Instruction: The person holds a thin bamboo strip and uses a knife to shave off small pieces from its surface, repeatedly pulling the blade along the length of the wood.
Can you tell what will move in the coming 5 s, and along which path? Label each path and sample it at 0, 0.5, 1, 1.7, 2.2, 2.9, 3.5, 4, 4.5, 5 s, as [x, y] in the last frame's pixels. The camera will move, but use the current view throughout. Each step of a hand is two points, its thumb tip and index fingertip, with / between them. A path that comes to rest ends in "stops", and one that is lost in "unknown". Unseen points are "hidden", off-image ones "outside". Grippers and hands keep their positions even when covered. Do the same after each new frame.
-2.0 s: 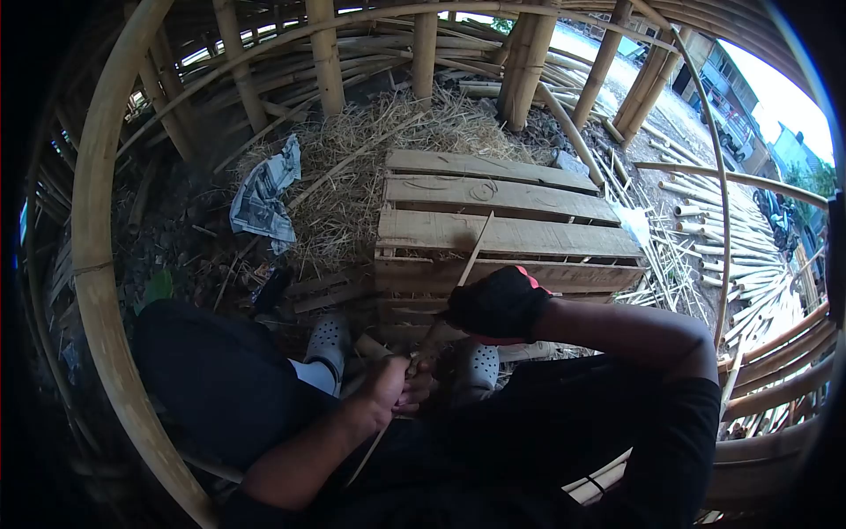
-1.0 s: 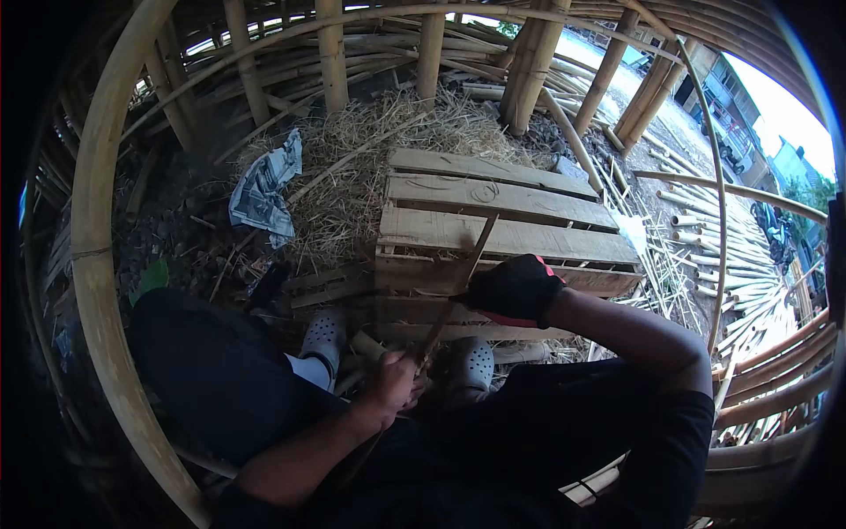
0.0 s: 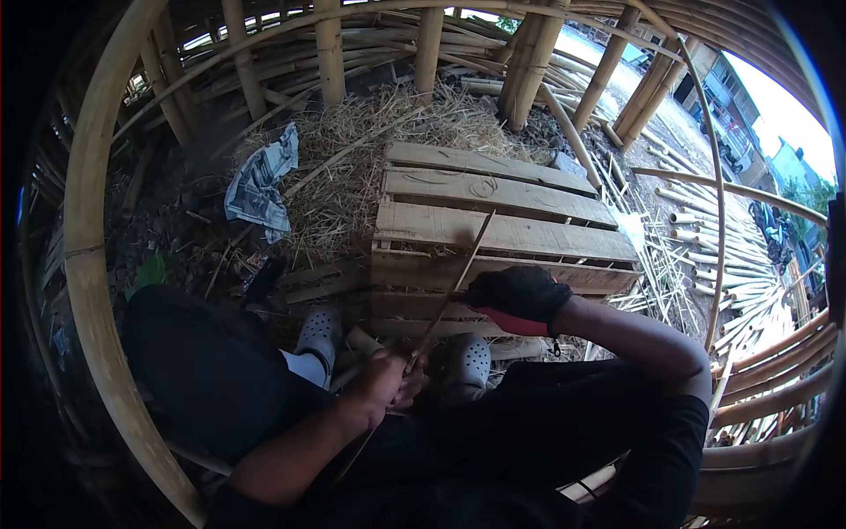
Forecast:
small knife: [453, 296] [521, 221] [456, 286] [477, 246] [525, 199] [486, 208] [488, 211] [468, 242] [483, 209] [464, 244]
left hand: [415, 349]/[418, 363] [411, 360]/[415, 369] [412, 336]/[420, 363] stops
right hand: [474, 298]/[470, 292] [526, 223]/[538, 224] [461, 296]/[473, 286] [482, 260]/[496, 254] [524, 201]/[543, 203] [496, 206]/[502, 236] [496, 209]/[514, 239] [479, 233]/[514, 261] [494, 204]/[514, 234] [477, 232]/[501, 259]

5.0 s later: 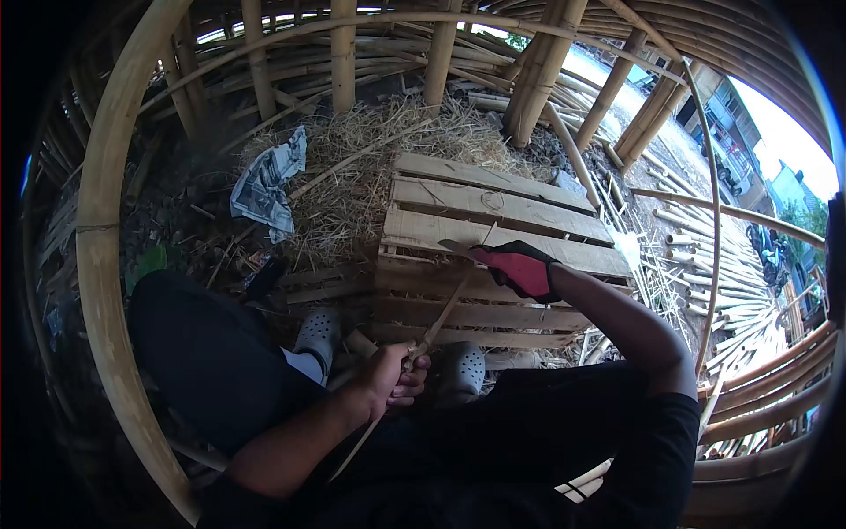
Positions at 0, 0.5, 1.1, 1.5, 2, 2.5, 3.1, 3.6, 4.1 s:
small knife: [468, 253] [472, 246] [473, 261] [450, 281] [452, 279] [441, 296] [489, 234] [453, 283] [515, 217]
right hand: [481, 242]/[502, 269] [480, 239]/[495, 270] [472, 252]/[482, 283] [459, 300]/[442, 280] [462, 285]/[453, 275] [450, 311]/[474, 300] [489, 245]/[500, 244] [465, 289]/[473, 283] [521, 216]/[541, 224]

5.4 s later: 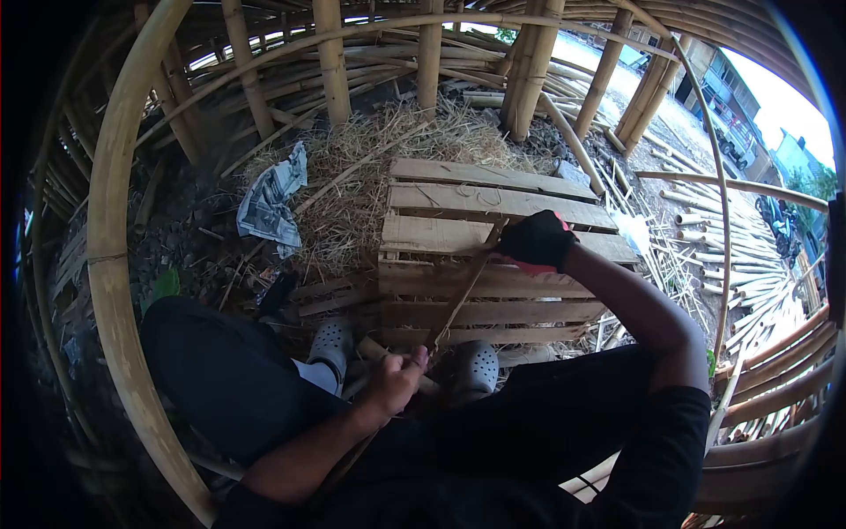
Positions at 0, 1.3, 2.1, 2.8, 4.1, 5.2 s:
small knife: [490, 247] [448, 298] [440, 322] [463, 287] [493, 235] [470, 274]
left hand: [423, 344]/[419, 376] [414, 323]/[428, 358] [427, 336]/[433, 356] [426, 340]/[431, 355] [420, 352]/[427, 367] [423, 347]/[431, 361]
right hand: [501, 243]/[510, 241] [459, 303]/[460, 297] [462, 332]/[463, 323] [470, 291]/[486, 284] [499, 241]/[519, 249] [481, 284]/[495, 281]

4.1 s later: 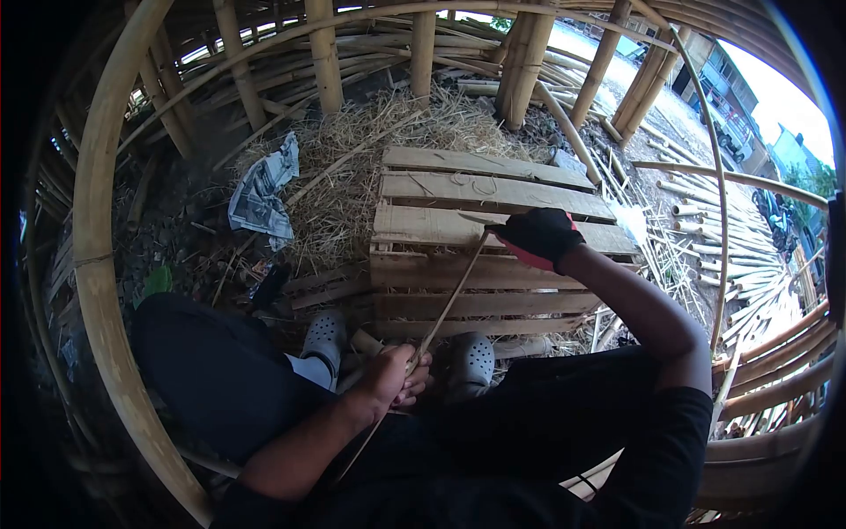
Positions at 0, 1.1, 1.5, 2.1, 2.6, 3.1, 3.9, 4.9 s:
small knife: [488, 225] [465, 265] [488, 229] [509, 195] [541, 205] [488, 196] [480, 151] [491, 162]
right hand: [494, 231]/[515, 240] [476, 276]/[490, 272] [499, 235]/[516, 235] [514, 203]/[524, 187] [553, 212]/[553, 208] [511, 195]/[499, 185] [498, 155]/[487, 143] [498, 167]/[494, 160]

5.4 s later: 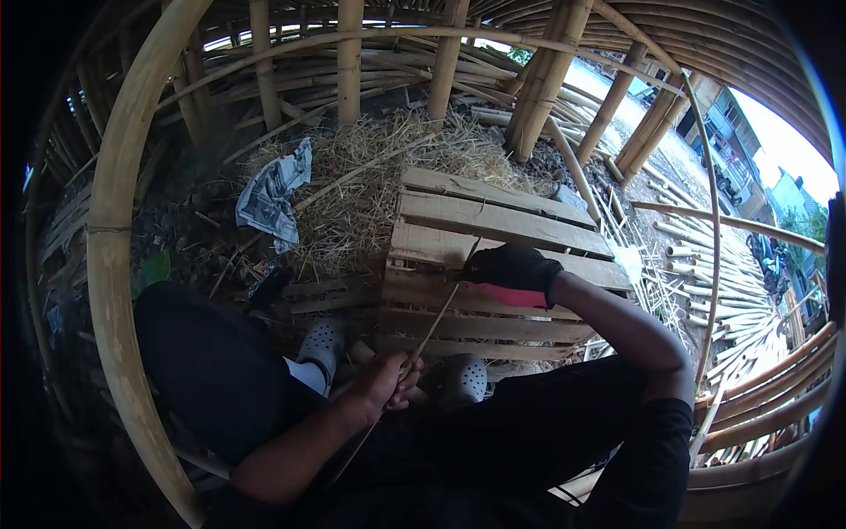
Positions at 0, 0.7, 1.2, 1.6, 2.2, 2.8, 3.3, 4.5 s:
small knife: [459, 271] [465, 280] [520, 224] [445, 324] [500, 242] [472, 280] [470, 287] [482, 260]
left hand: [407, 352]/[415, 366] [412, 356]/[421, 369] [416, 355]/[422, 368] [420, 353]/[426, 368] [422, 352]/[427, 366] [426, 346]/[431, 365] [422, 347]/[426, 365] [422, 352]/[430, 367]
right hand: [464, 275]/[461, 266] [482, 292]/[488, 287] [521, 234]/[532, 229] [453, 333]/[458, 319] [507, 252]/[521, 254] [483, 288]/[495, 284] [480, 293]/[495, 290] [488, 272]/[493, 269]

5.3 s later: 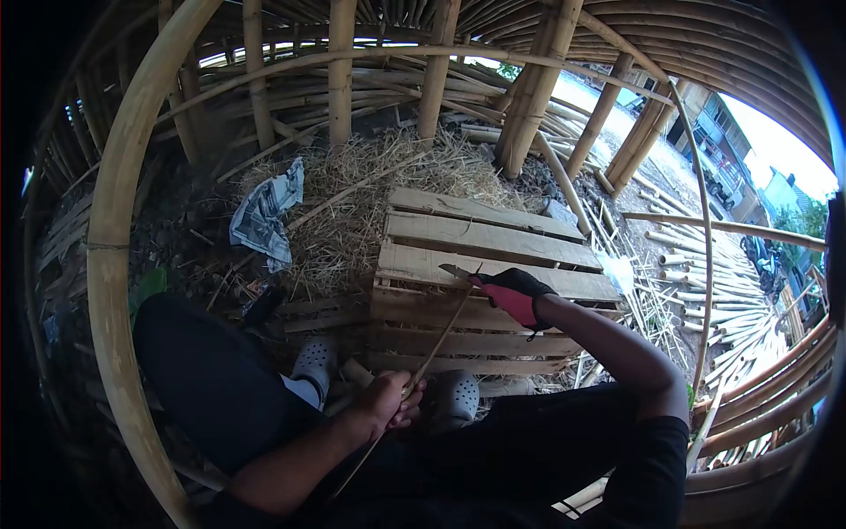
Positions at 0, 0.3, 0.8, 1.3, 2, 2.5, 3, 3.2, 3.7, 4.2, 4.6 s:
small knife: [467, 276] [455, 299] [549, 237] [536, 250] [547, 268] [515, 265] [443, 344] [445, 336] [472, 294] [512, 271] [441, 335]
right hand: [476, 279]/[497, 302] [469, 305]/[475, 315] [542, 234]/[554, 235] [539, 253]/[546, 252] [563, 273]/[563, 274] [514, 274]/[516, 266] [464, 344]/[457, 342] [464, 337]/[462, 333] [492, 294]/[493, 293] [511, 276]/[512, 270] [453, 339]/[463, 331]

